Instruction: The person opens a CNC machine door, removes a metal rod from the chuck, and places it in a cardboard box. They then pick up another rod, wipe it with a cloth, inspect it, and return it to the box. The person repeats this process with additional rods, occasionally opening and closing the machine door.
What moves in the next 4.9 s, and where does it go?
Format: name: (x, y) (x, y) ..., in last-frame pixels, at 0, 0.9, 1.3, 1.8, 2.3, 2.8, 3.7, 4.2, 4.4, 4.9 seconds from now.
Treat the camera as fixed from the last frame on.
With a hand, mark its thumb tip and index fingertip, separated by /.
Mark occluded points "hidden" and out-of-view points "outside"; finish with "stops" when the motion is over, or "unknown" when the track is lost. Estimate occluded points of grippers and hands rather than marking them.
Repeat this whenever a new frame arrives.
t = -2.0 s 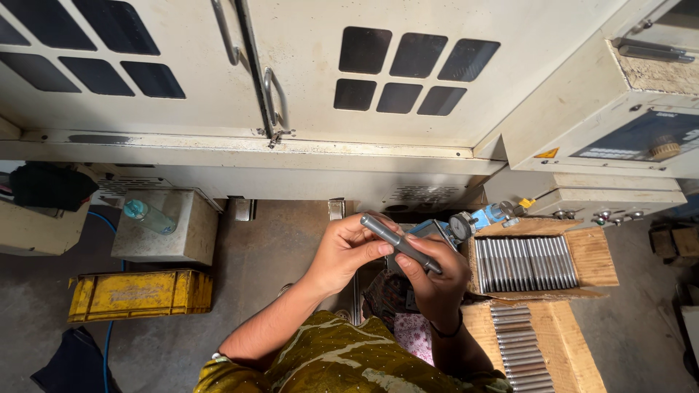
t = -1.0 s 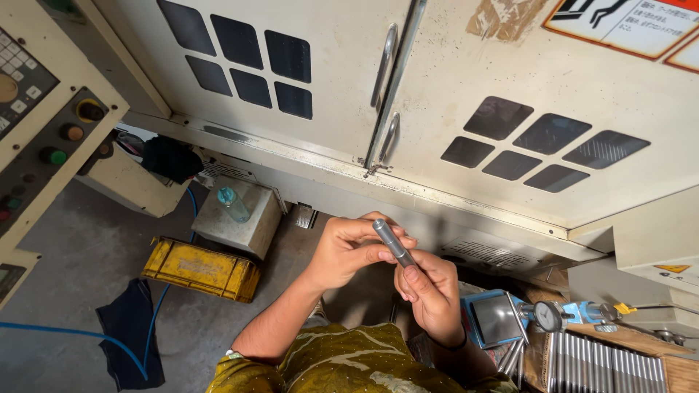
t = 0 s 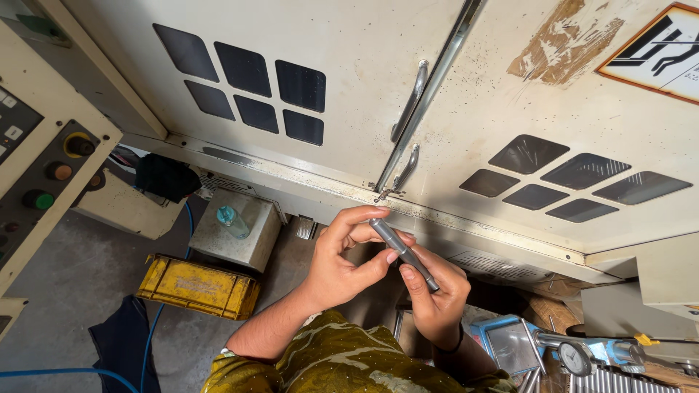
machined steel rod: (404, 254) (395, 228) (391, 219) (426, 239) (520, 358) outside (525, 383) (533, 381) (558, 390) hidden
small dark metal gauge: (393, 251) (387, 227) hidden hidden hidden outside outside outside outside hidden
left hand: (393, 254)/(384, 212) (387, 232)/(380, 195) (387, 216)/(378, 183) (409, 238)/(401, 201) (523, 374)/(545, 360) outside (532, 367)/(540, 390) (527, 382)/outside (531, 389)/outside outside
right hand: (406, 266)/(408, 241) (401, 239)/(411, 219) (400, 233)/(410, 216) (423, 251)/(434, 229) (520, 386)/(512, 353) outside outside outside/(539, 387) outside/(558, 388) outside

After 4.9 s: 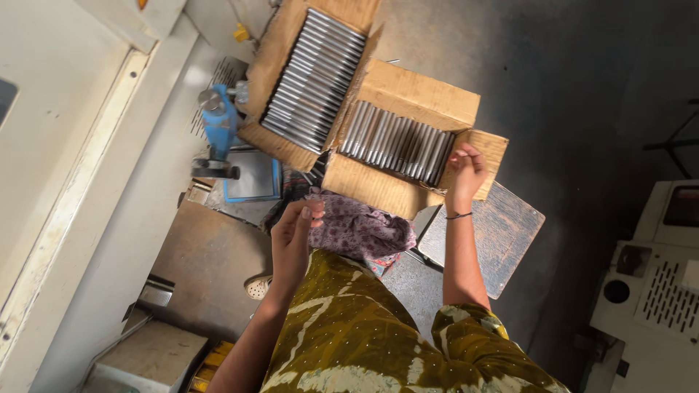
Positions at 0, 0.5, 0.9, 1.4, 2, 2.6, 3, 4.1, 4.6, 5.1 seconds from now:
steel rod blank: hidden hidden (442, 156) (440, 152) (377, 163) (178, 291) (90, 337) outside outside outside
left hand: (308, 209)/(321, 206) (312, 224)/(310, 206) (307, 229)/(308, 212) (303, 230)/(306, 214) (307, 216)/(307, 204) (173, 328)/(149, 328) (77, 385)/(50, 385) outside outside outside
right hand: (463, 153)/(462, 146) (441, 154)/(442, 146) (437, 152)/(450, 144) (417, 159)/(435, 159) (369, 169)/(358, 162) (177, 262)/(178, 300) (87, 295)/(93, 343) outside outside outside

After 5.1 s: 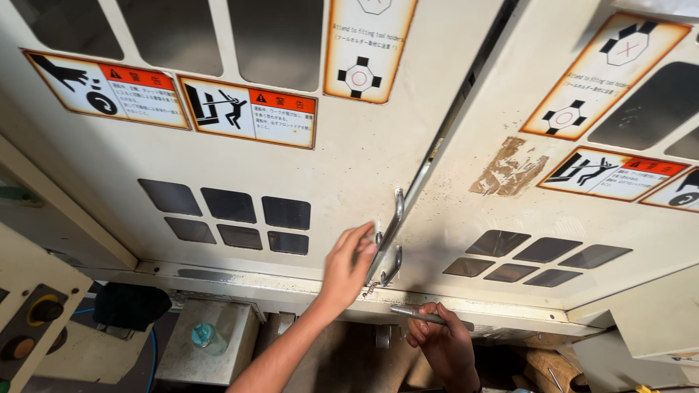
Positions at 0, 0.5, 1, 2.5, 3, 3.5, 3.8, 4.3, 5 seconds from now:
steel rod blank: (431, 318) (440, 331) (420, 323) (402, 320) (395, 310) (411, 299) (422, 311) (422, 317) (416, 322)
cream sliding machine door with long handle: (246, 169) (246, 171) (229, 180) (221, 190) (228, 187) (220, 180) (270, 194) (283, 198) (276, 189)
left hand: (369, 247)/(368, 228) (393, 225)/(391, 239) (333, 210)/(328, 221) (312, 224)/(303, 214) (325, 251)/(309, 222) (342, 258)/(323, 224) (376, 265)/(364, 231) (385, 241)/(381, 254) (353, 228)/(352, 240)
right hand: (441, 305)/(423, 312) (451, 320)/(433, 325) (433, 314)/(414, 319) (405, 323)/(394, 320) (409, 309)/(387, 306) (425, 297)/(403, 291) (436, 309)/(417, 307) (426, 316)/(413, 316) (421, 315)/(405, 322)

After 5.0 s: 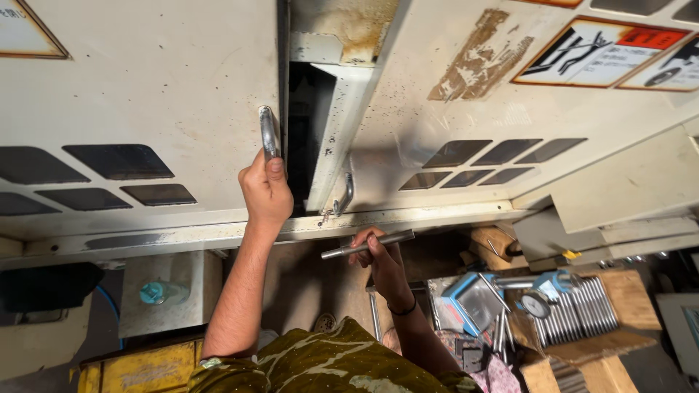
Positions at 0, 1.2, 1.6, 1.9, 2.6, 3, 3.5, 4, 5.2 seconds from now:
steel rod blank: (368, 245) (381, 209) (401, 230) (415, 240) (484, 293) (501, 313) (504, 322) (456, 285) (445, 280)
cream sliding machine door with long handle: (142, 120) (103, 126) (144, 91) (244, 97) (292, 164) stops
left hand: (276, 157)/(280, 170) (239, 161)/(247, 175) (270, 165)/(279, 173) (324, 176)/(315, 156) (453, 294)/(462, 266) (463, 309)/(476, 292) (468, 316)/(479, 302) (438, 290)/(441, 277) (403, 280)/(411, 270)
right hand: (372, 237)/(356, 246) (397, 198)/(377, 206) (417, 213)/(406, 228) (435, 231)/(420, 238) (499, 299)/(480, 286) (516, 325)/(496, 311) (516, 335)/(498, 317) (519, 290)/(491, 287) (477, 278)/(455, 275)

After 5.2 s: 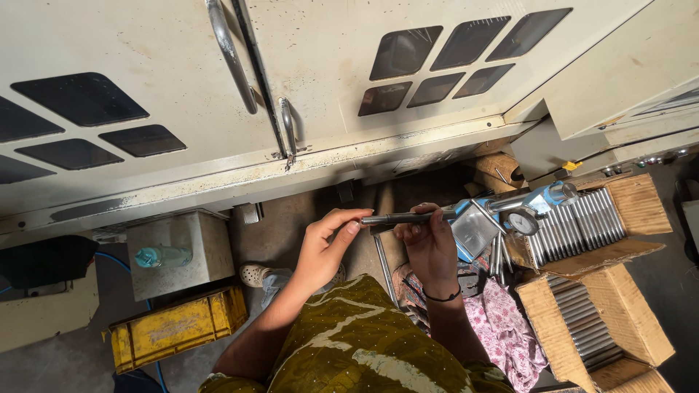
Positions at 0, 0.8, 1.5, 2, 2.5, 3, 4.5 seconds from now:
steel rod blank: (406, 218) (408, 229) (363, 212) (362, 204) (351, 212) (357, 218) (391, 194)
left hand: (357, 224)/(367, 212) (359, 226)/(368, 214) (316, 219)/(316, 202) (349, 235)/(340, 211) (365, 232)/(369, 229) (374, 248)/(372, 244) (341, 225)/(340, 230)
right hand: (443, 211)/(419, 211) (432, 220)/(400, 220) (361, 211)/(352, 203) (350, 206)/(352, 196) (346, 229)/(346, 211) (345, 238)/(352, 221) (410, 173)/(393, 186)

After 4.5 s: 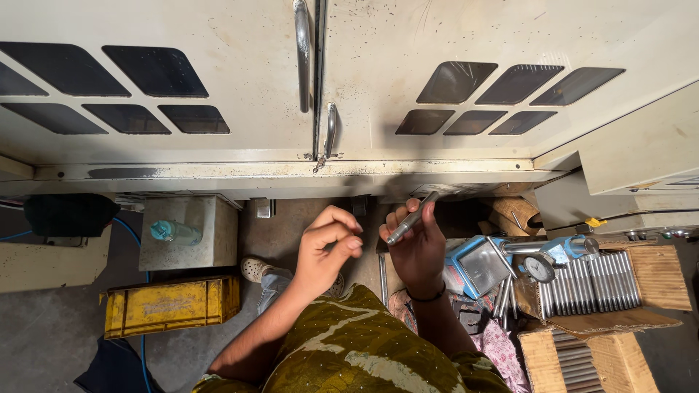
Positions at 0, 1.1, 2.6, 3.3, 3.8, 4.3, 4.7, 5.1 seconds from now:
steel rod blank: (412, 218) (373, 200) (318, 183) (270, 78) (242, 17) (202, 7) (171, 1) (175, 3)
cream sliding machine door with long handle: (164, 82) (164, 82) outside outside outside outside outside outside
machined steel rod: hidden hidden hidden (183, 2) (216, 44) (208, 52) (190, 62) (215, 80)
left hand: (359, 239)/(356, 243) (347, 205)/(347, 215) (19, 63)/(59, 88) outside/(9, 116) outside/(12, 135) outside/(12, 128) outside/(8, 128) outside/(3, 127)
right hand: (434, 202)/(415, 211) (386, 183)/(369, 197) (328, 176)/(311, 183) outside outside outside outside (190, 5)/outside

